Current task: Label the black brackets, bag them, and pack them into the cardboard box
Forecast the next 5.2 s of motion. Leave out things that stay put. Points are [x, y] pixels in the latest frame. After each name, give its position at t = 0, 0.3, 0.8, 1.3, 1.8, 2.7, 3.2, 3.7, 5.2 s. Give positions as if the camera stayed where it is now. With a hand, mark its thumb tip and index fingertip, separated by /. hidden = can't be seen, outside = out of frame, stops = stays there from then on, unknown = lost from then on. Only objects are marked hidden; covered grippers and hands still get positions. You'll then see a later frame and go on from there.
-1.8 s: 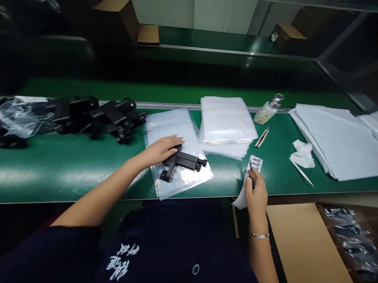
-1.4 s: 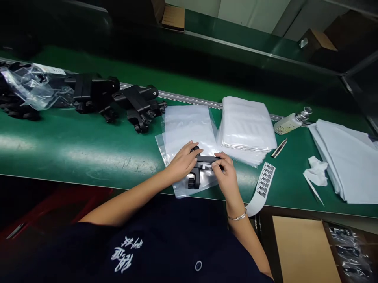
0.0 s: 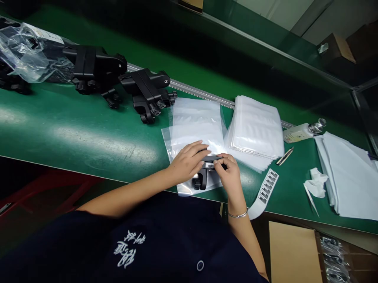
black plastic bracket: [208, 161] [208, 161] [210, 162] [212, 164] [216, 164] [251, 172] [255, 178] hidden [217, 160]
small barcode label: [210, 165] [210, 165] [210, 166] [213, 167] [214, 172] hidden hidden hidden hidden
clear plastic bag: [198, 144] [198, 144] [198, 144] [198, 144] [198, 144] [198, 147] [199, 150] [199, 148] [215, 169]
left hand: [202, 162]/[210, 156] [199, 172]/[207, 168] [198, 173]/[208, 170] [208, 176]/[216, 173] [186, 145]/[191, 138] [194, 192]/[201, 192] [201, 174]/[193, 180] [198, 176]/[199, 179] [252, 229]/[265, 235]
right hand: [215, 161]/[215, 167] [215, 161]/[215, 168] [222, 173]/[223, 156] [222, 171]/[221, 157] [227, 184]/[241, 172] [267, 188]/[255, 175] [265, 191]/[250, 180] unknown

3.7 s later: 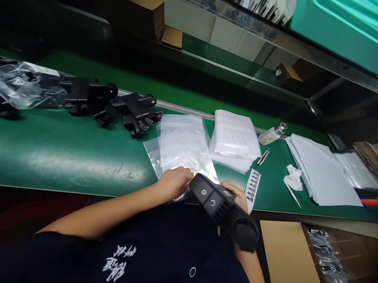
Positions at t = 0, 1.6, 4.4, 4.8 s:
black plastic bracket: [136, 108] [136, 108] [140, 106] [156, 122]
clear plastic bag: [186, 156] [203, 174] hidden hidden
left hand: [185, 180]/[187, 183] [236, 219]/[249, 224] [128, 108]/[126, 96] [140, 119]/[136, 106]

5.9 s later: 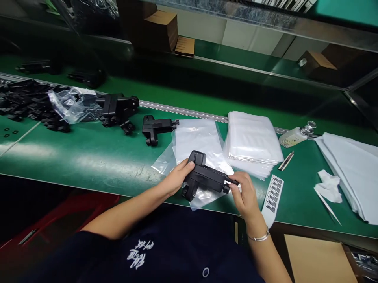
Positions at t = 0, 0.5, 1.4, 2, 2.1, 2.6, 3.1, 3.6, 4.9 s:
black plastic bracket: [204, 177] [220, 181] [216, 183] [217, 179] [217, 178] [211, 173] [208, 171] [205, 168] [204, 169]
left hand: [195, 163]/[198, 161] [205, 186]/[213, 179] [213, 182]/[207, 164] [209, 166]/[208, 162] [208, 164]/[207, 161] [200, 160]/[201, 159] unknown
right hand: [231, 184]/[228, 177] [242, 189]/[246, 180] [249, 192]/[240, 185] [245, 186]/[238, 186] [242, 185]/[237, 182] [235, 177]/[231, 175] [209, 197]/[204, 187] [231, 177]/[227, 184] [228, 178]/[223, 173]

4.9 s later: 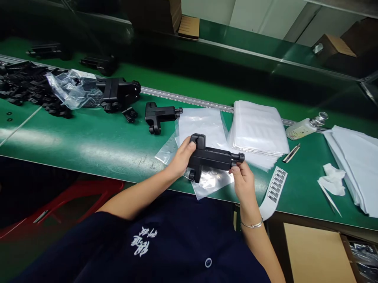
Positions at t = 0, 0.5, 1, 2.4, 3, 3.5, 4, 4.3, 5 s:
black plastic bracket: [209, 158] [228, 163] [238, 183] [210, 167] [214, 155] [216, 157] [216, 157] [216, 157] [212, 161]
strip of barcode labels: [274, 191] [274, 191] [274, 191] [274, 191] [272, 199] [268, 194] [267, 192] [268, 189] [281, 184]
small barcode label: hidden hidden hidden hidden [275, 200] [279, 200] [279, 197] [308, 192] [238, 171]
left hand: [194, 141]/[198, 142] [214, 144]/[216, 139] [244, 152]/[245, 155] [209, 148]/[211, 158] [243, 169]/[240, 165] [279, 201]/[276, 195] [279, 199]/[276, 194] [271, 202]/[276, 188] [207, 155]/[215, 152]
right hand: [233, 167]/[228, 163] [247, 175]/[245, 159] unknown

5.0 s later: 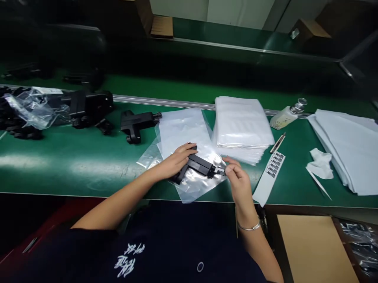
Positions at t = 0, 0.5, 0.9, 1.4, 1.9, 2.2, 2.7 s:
black plastic bracket: [194, 164] [195, 167] [195, 167] [194, 167] [199, 168] [201, 168] [197, 170]
small barcode label: [220, 170] [200, 170] stops
left hand: [189, 157]/[197, 153] [191, 169]/[199, 158] [191, 170]/[199, 158] [190, 173]/[199, 165] [190, 179]/[198, 176] [195, 181]/[202, 175] [175, 168]/[182, 159]
right hand: [227, 168]/[225, 174] [205, 164]/[206, 172] [204, 164]/[205, 172] [203, 165]/[204, 172] [215, 175]/[214, 159] [215, 174]/[214, 158] [210, 177]/[207, 160]

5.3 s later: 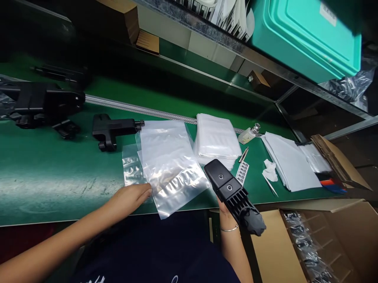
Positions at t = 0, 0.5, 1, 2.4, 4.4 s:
black plastic bracket: hidden [227, 197] [204, 195] [178, 179] outside
clear plastic bag: [171, 167] [172, 165] [171, 164] [180, 184] outside
left hand: [150, 188]/[145, 198] [170, 177]/[167, 181] [178, 183]/[177, 184] [219, 216]/[231, 213] unknown

